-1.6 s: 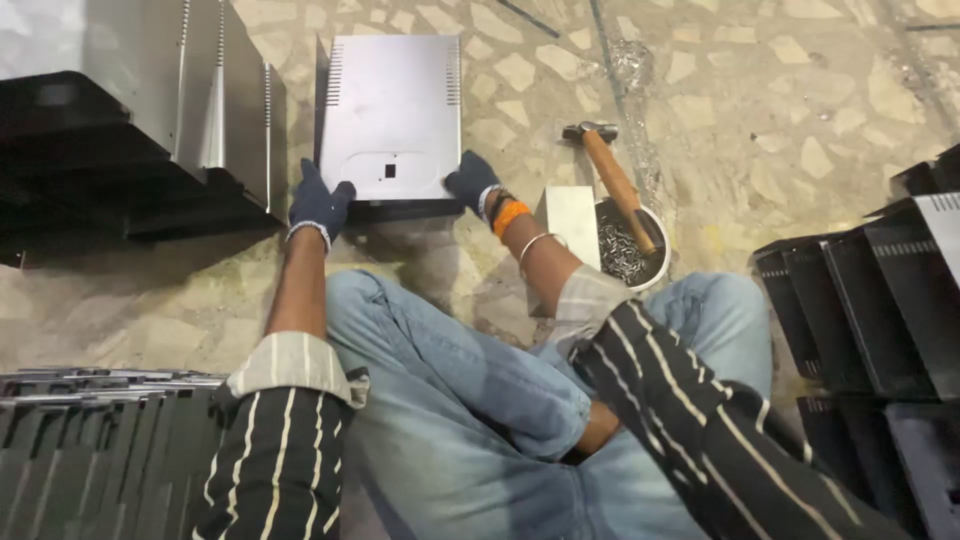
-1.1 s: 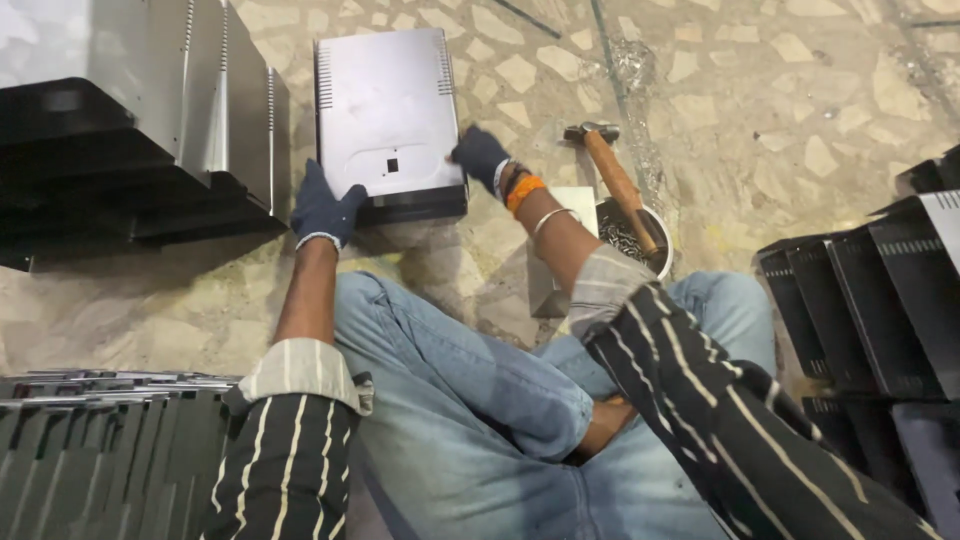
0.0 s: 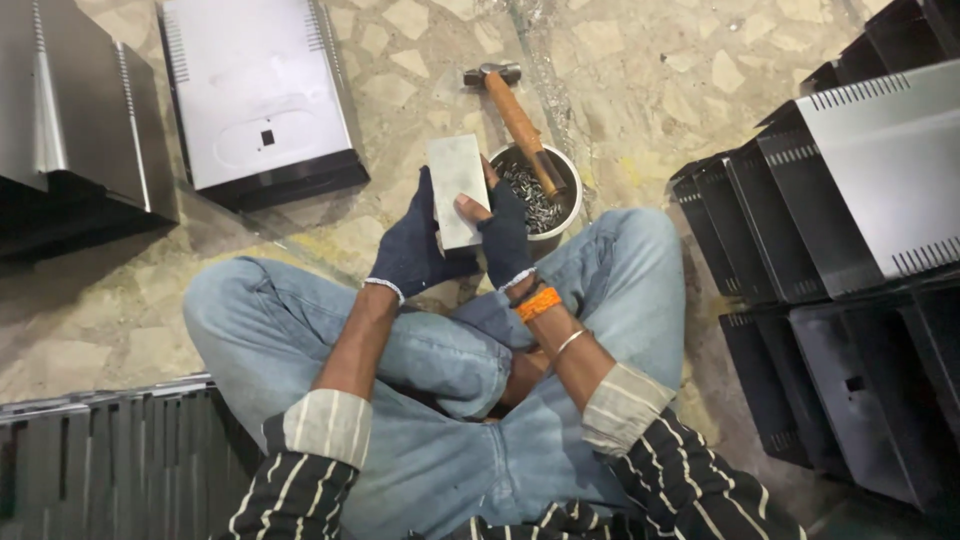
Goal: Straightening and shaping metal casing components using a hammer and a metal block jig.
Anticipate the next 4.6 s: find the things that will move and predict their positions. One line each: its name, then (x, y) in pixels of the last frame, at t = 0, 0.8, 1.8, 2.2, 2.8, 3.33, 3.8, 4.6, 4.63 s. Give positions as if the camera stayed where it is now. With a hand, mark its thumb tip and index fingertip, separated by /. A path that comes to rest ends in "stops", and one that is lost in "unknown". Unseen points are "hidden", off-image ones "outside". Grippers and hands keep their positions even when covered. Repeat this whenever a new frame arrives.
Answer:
vented silver metal casing: (885, 168) (885, 168) (885, 168) (885, 168) (885, 168) (885, 168) (885, 168) outside outside
rectangular metal block jig: (459, 193) (465, 196) (469, 217) stops
small metal rivet pin: hidden hidden hidden hidden (459, 211) (464, 181) (464, 179) (487, 188) (487, 188)
left hand: (474, 262)/(417, 166) (466, 270)/(423, 174) (429, 216)/(401, 171) (433, 218)/(409, 173) (433, 218)/(411, 172) (435, 218)/(415, 171) (429, 211)/(409, 167) (699, 208)/(701, 167) (707, 212)/(708, 173)
right hand: (460, 200)/(473, 156) (498, 180)/(495, 173) (505, 183)/(515, 182) (470, 229)/(456, 223) (471, 218)/(471, 211) (474, 188)/(476, 178) (473, 185)/(479, 178) (880, 202)/(901, 179) (876, 206)/(892, 186)

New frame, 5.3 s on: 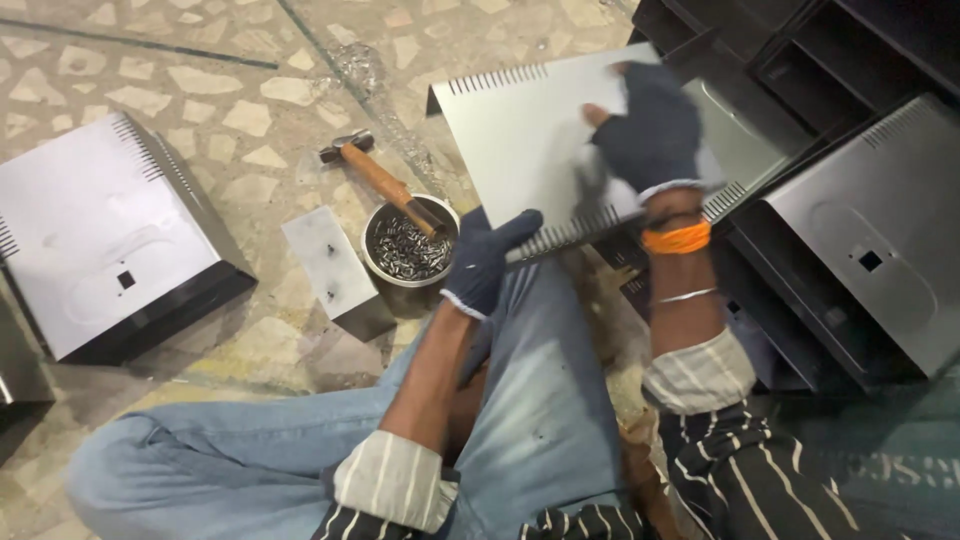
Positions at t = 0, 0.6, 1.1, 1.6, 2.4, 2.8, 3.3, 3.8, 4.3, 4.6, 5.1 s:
vented silver metal casing: (567, 153) (378, 103) (244, 184) (266, 203) (264, 209) (266, 208) (267, 204) (269, 202) (272, 198) stops
left hand: (535, 218)/(537, 211) (307, 165)/(250, 140) (200, 247)/(203, 226) (233, 272)/(220, 245) (235, 270)/(221, 247) (235, 271)/(226, 247) (242, 267)/(234, 247) (242, 266)/(231, 246) (245, 263)/(234, 244) stops
right hand: (587, 110)/(617, 70) (485, 107)/(471, 95) (437, 152)/(382, 144) (378, 238)/(380, 194) (374, 238)/(374, 197) (374, 238)/(374, 198) (372, 229)/(368, 193) (377, 226)/(375, 189) (381, 224)/(384, 187) (380, 223)/(382, 186) (398, 186)/(406, 183)

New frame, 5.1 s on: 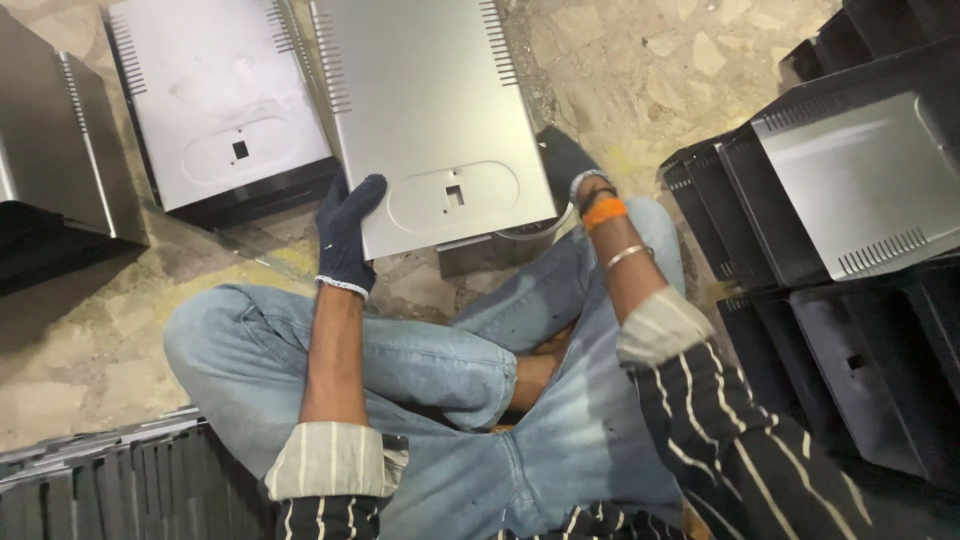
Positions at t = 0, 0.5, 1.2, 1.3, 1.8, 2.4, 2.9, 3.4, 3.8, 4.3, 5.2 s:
wooden-handled hammer: hidden (597, 85) (507, 207) (502, 207) (567, 154) (620, 143) (498, 237) (620, 161) (524, 209) (518, 216) (505, 168)
right hand: (530, 144)/(536, 143) (581, 182)/(589, 148) (506, 252)/(529, 233) (501, 256)/(527, 237) (559, 216)/(600, 149) (495, 252)/(524, 228) (490, 281)/(520, 263) (562, 190)/(586, 171) (521, 240)/(543, 221) (514, 260)/(535, 255) (532, 138)/(538, 129)

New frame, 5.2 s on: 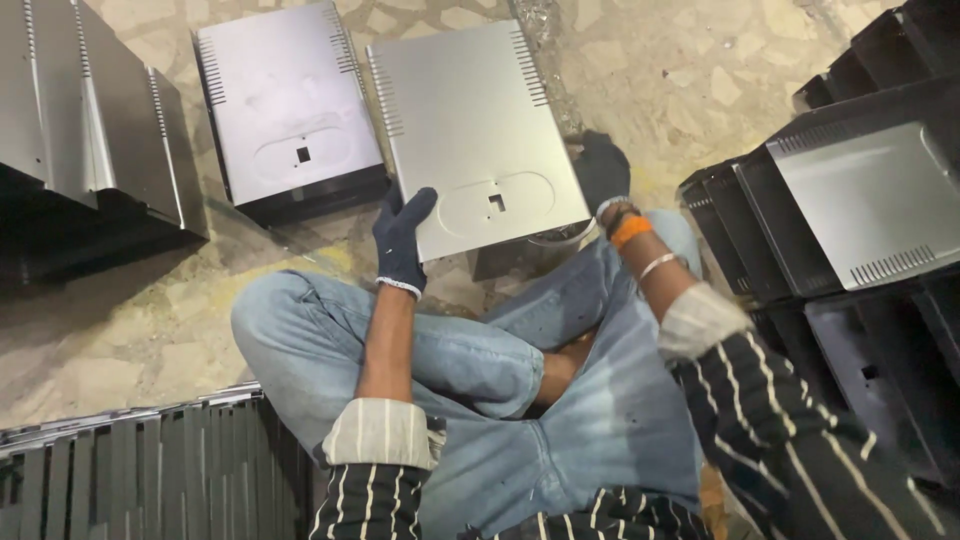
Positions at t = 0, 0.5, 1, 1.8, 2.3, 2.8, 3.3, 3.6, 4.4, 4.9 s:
vented silver metal casing: (477, 138) (449, 89) (335, 59) (299, 87) (304, 81) (301, 82) (302, 88) (294, 89) (279, 113) (279, 113)
wooden-handled hammer: (551, 158) (552, 137) stops
small metal rivet pin: hidden hidden hidden hidden hidden hidden hidden (299, 134) (302, 162) (302, 162)
small metal rivet pin: hidden hidden hidden hidden (320, 125) (308, 123) (307, 132) (300, 134) (282, 141) (282, 141)
left hand: (427, 195)/(418, 172) (382, 172)/(403, 160) (309, 157)/(309, 104) (261, 199)/(279, 168) (239, 200)/(259, 165) (225, 212)/(264, 173) (218, 223)/(247, 167) (237, 198)/(262, 165) (452, 198)/(447, 175) (427, 212)/(437, 199)
right hand: (560, 153)/(566, 146) (572, 64)/(528, 44) (324, 130)/(274, 68) (314, 196)/(286, 163) (335, 159)/(322, 148) (319, 168)/(308, 149) (310, 181)/(316, 169) (314, 193)/(309, 169) (540, 230)/(542, 218) (533, 224)/(534, 220)

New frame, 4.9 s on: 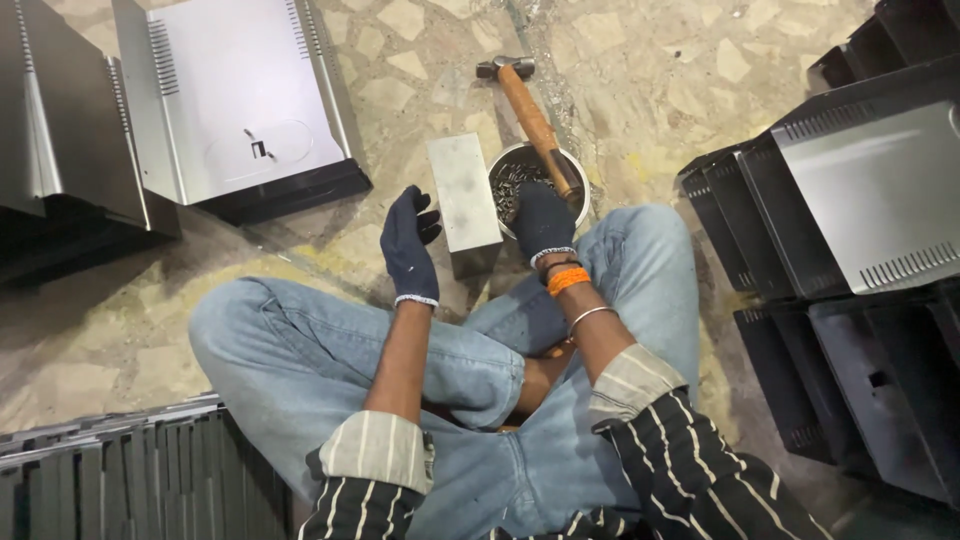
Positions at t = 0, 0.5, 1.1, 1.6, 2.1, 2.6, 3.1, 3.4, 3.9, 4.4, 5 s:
vented silver metal casing: (876, 195) (876, 195) (876, 195) (876, 195) (876, 195) (876, 195) (876, 195) (952, 198) outside (892, 120) (815, 33)
small metal rivet pin: hidden hidden hidden hidden (496, 203) (478, 178) stops
left hand: (403, 203)/(414, 189) (401, 205)/(413, 193) (404, 206)/(415, 195) (405, 197)/(416, 186) (405, 196)/(414, 182) (406, 189)/(415, 177) (452, 174)/(449, 150) (675, 213)/(683, 188) (700, 176)/(691, 160) (718, 148)/(711, 124) outside
right hand: (520, 210)/(520, 206) (522, 208)/(523, 200) (516, 204)/(520, 204) (470, 232)/(461, 222) (492, 203)/(496, 195) (483, 184)/(471, 165) (619, 158)/(624, 164) (783, 134)/(847, 122) (763, 101)/(773, 102) outside (750, 96)/(811, 40)

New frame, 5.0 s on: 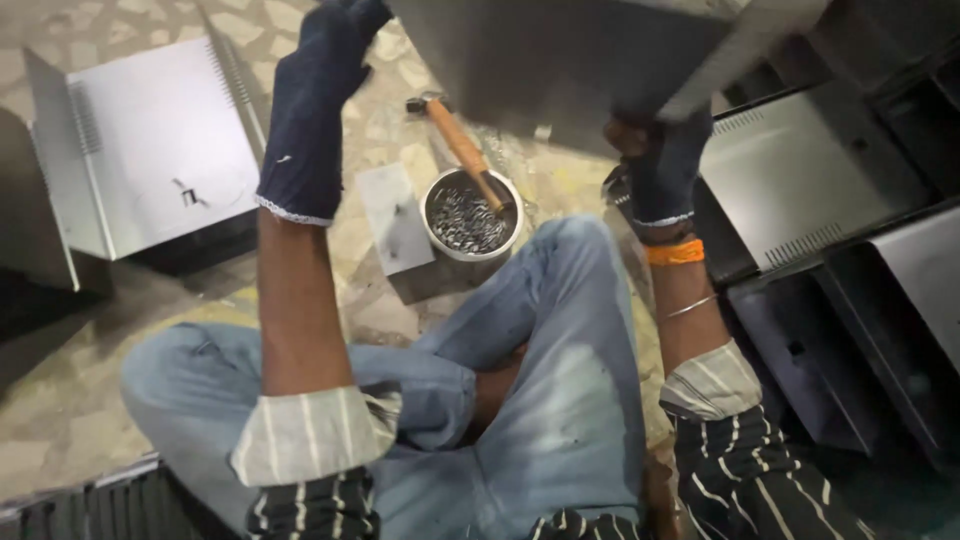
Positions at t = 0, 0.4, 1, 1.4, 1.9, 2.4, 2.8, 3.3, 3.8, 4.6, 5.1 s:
vented silver metal casing: (578, 60) (372, 127) (353, 158) (356, 162) (358, 161) (359, 156) (359, 156) (361, 156) (363, 155) (366, 149) (373, 136)
left hand: (331, 16)/(378, 24) (277, 135)/(292, 122) (301, 201)/(303, 185) (303, 200)/(305, 181) (304, 199)/(302, 178) (304, 194)/(309, 178) (302, 196)/(308, 181) (307, 197)/(310, 183) (308, 195)/(307, 178) (313, 194)/(317, 182) (321, 187)/(322, 173)
right hand: (618, 108)/(662, 53) (494, 130)/(492, 102) (447, 218)/(461, 167) (446, 215)/(459, 166) (448, 213)/(461, 164) (450, 206)/(461, 164) (451, 208)/(462, 162) (451, 208)/(464, 161) (454, 207)/(464, 160) (463, 198)/(473, 167) (479, 139)/(486, 136)

